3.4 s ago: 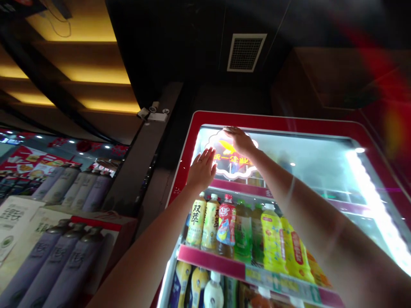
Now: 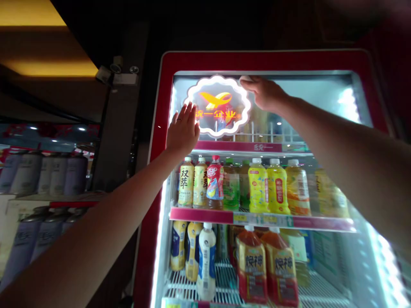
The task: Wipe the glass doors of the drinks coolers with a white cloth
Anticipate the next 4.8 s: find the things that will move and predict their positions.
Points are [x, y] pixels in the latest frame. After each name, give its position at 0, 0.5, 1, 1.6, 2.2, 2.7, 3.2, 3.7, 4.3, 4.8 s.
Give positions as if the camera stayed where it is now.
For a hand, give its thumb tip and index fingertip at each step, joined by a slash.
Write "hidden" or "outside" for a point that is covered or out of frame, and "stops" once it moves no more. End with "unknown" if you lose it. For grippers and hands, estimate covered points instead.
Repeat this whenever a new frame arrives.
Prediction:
white cloth: [245, 80] [241, 79] [248, 79] [255, 75] [263, 72] [264, 76] [265, 79] [265, 85] [279, 75] [279, 78]
left hand: [195, 124]/[200, 103] [229, 122]/[234, 99] [230, 122]/[231, 104] [230, 121]/[231, 105] [230, 122]/[232, 105] [229, 122]/[230, 105] [229, 122]/[232, 104] [259, 120]/[262, 99] [265, 126]/[265, 107] [265, 125]/[267, 106]
right hand: [244, 89]/[238, 79] [244, 90]/[232, 81] [253, 89]/[239, 81] [259, 87]/[244, 77] [266, 85]/[252, 72] [270, 90]/[254, 77] [271, 91]/[255, 81] [273, 94]/[255, 86] [283, 87]/[268, 77] [286, 90]/[271, 80]

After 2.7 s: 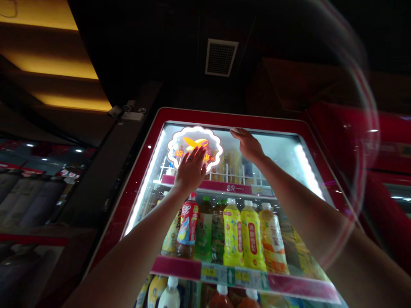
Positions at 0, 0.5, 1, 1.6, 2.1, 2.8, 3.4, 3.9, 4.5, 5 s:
white cloth: [234, 131] [235, 133] [235, 137] [246, 131] [246, 133] [251, 126] [246, 126] [257, 130] [258, 139] [266, 137]
left hand: [204, 163]/[206, 149] [203, 163]/[207, 148] [228, 165]/[230, 147] [234, 169]/[234, 154] [234, 169]/[236, 153] [236, 170]/[239, 150] [239, 170]/[237, 153] [238, 170]/[237, 154] [236, 170]/[236, 154] [279, 171]/[276, 157]
right hand: [240, 141]/[227, 130] [240, 142]/[228, 133] [241, 144]/[228, 137] [250, 140]/[238, 131] [252, 142]/[241, 133] [247, 134]/[241, 126] [249, 135]/[240, 126] [263, 140]/[251, 131] [268, 147]/[252, 140] [274, 143]/[258, 137]

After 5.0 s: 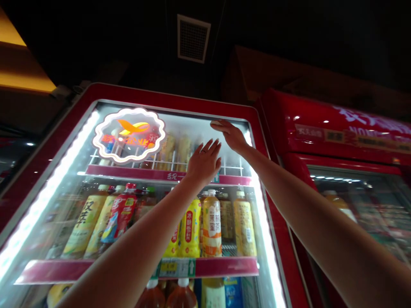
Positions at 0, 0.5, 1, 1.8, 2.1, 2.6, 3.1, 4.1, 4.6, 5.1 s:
white cloth: [215, 123] [222, 121] [233, 120] [246, 122] [247, 126] [246, 132] [237, 132] hidden hidden [214, 124]
left hand: [218, 156]/[220, 142] [220, 159]/[222, 144] [220, 159]/[223, 144] [220, 159]/[222, 145] [220, 159]/[222, 145] [220, 160]/[223, 145] [220, 160]/[221, 145] [200, 168]/[207, 144] [196, 163]/[207, 148] [200, 170]/[206, 147]
right hand: [223, 129]/[208, 123] [231, 129]/[218, 121] [240, 129]/[228, 119] [249, 132]/[239, 121] [252, 136]/[240, 126] [251, 141]/[238, 131] [243, 143]/[229, 131] unknown

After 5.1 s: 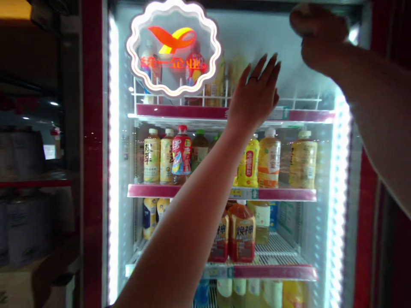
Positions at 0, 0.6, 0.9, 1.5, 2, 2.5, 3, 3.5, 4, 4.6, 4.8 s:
white cloth: [301, 15] [289, 22] [300, 18] [291, 18] [277, 25] [258, 25] [246, 22] [233, 23] [227, 19] [221, 26] [235, 23]
left hand: [273, 101]/[286, 62] [262, 103]/[277, 67] [257, 109]/[274, 73] [260, 106]/[275, 72] [253, 96]/[270, 73] [220, 96]/[233, 55] [215, 99]/[219, 63] [217, 96]/[219, 67] [216, 99]/[219, 66] [209, 104]/[217, 71] [195, 101]/[215, 70]
right hand: [292, 29]/[283, 13] [292, 48]/[277, 27] [294, 45]/[286, 20] [283, 40]/[275, 23] [279, 43]/[265, 27] [257, 48]/[242, 27] [245, 45]/[233, 27] [239, 46]/[221, 24] [233, 43]/[217, 19] [228, 45]/[212, 30] [240, 45]/[223, 28]

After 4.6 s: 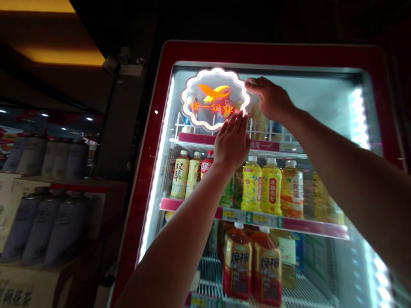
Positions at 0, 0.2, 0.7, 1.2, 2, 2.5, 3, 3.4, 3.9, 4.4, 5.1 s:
white cloth: [250, 83] [261, 82] [252, 84] [234, 87] [223, 73] [224, 73] [213, 78] [196, 89] [183, 79] [176, 87] [171, 83]
left hand: [240, 136]/[248, 113] [228, 133]/[246, 112] [200, 135]/[212, 110] [198, 132]/[210, 110] [199, 131]/[208, 113] [199, 131]/[206, 115] [185, 131]/[197, 114] [168, 128]/[178, 111] [166, 128]/[175, 114] stops
right hand: [255, 95]/[243, 84] [265, 96]/[251, 84] [255, 98]/[242, 84] [241, 101]/[225, 89] [228, 88]/[214, 73] [229, 86]/[217, 75] [219, 87]/[209, 79] [204, 100]/[191, 91] [190, 94]/[176, 79] [185, 100]/[170, 91] [183, 95]/[166, 85]

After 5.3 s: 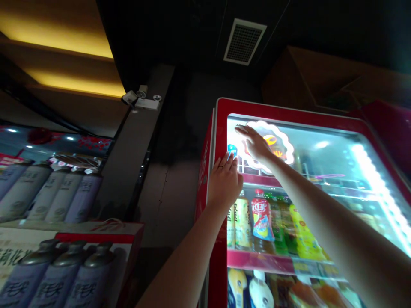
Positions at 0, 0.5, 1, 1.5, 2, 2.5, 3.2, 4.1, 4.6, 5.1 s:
white cloth: [239, 128] [231, 127] [231, 142] [225, 136] [227, 138] [238, 144] [256, 141] [274, 146] [276, 151] [272, 153]
left hand: [236, 171]/[237, 158] [236, 171]/[238, 158] [235, 171]/[238, 158] [234, 171]/[236, 158] [233, 173]/[236, 158] [232, 175]/[237, 159] [232, 176]/[239, 160] [268, 182]/[273, 162] [269, 182]/[271, 163] [270, 183]/[276, 162]
right hand: [245, 138]/[231, 128] [236, 135]/[224, 126] [241, 152]/[222, 142] [237, 145]/[219, 137] [239, 149]/[219, 138] [249, 154]/[230, 145] [264, 153]/[248, 140] [280, 156]/[265, 146] [287, 161]/[270, 151] [283, 164]/[264, 154]

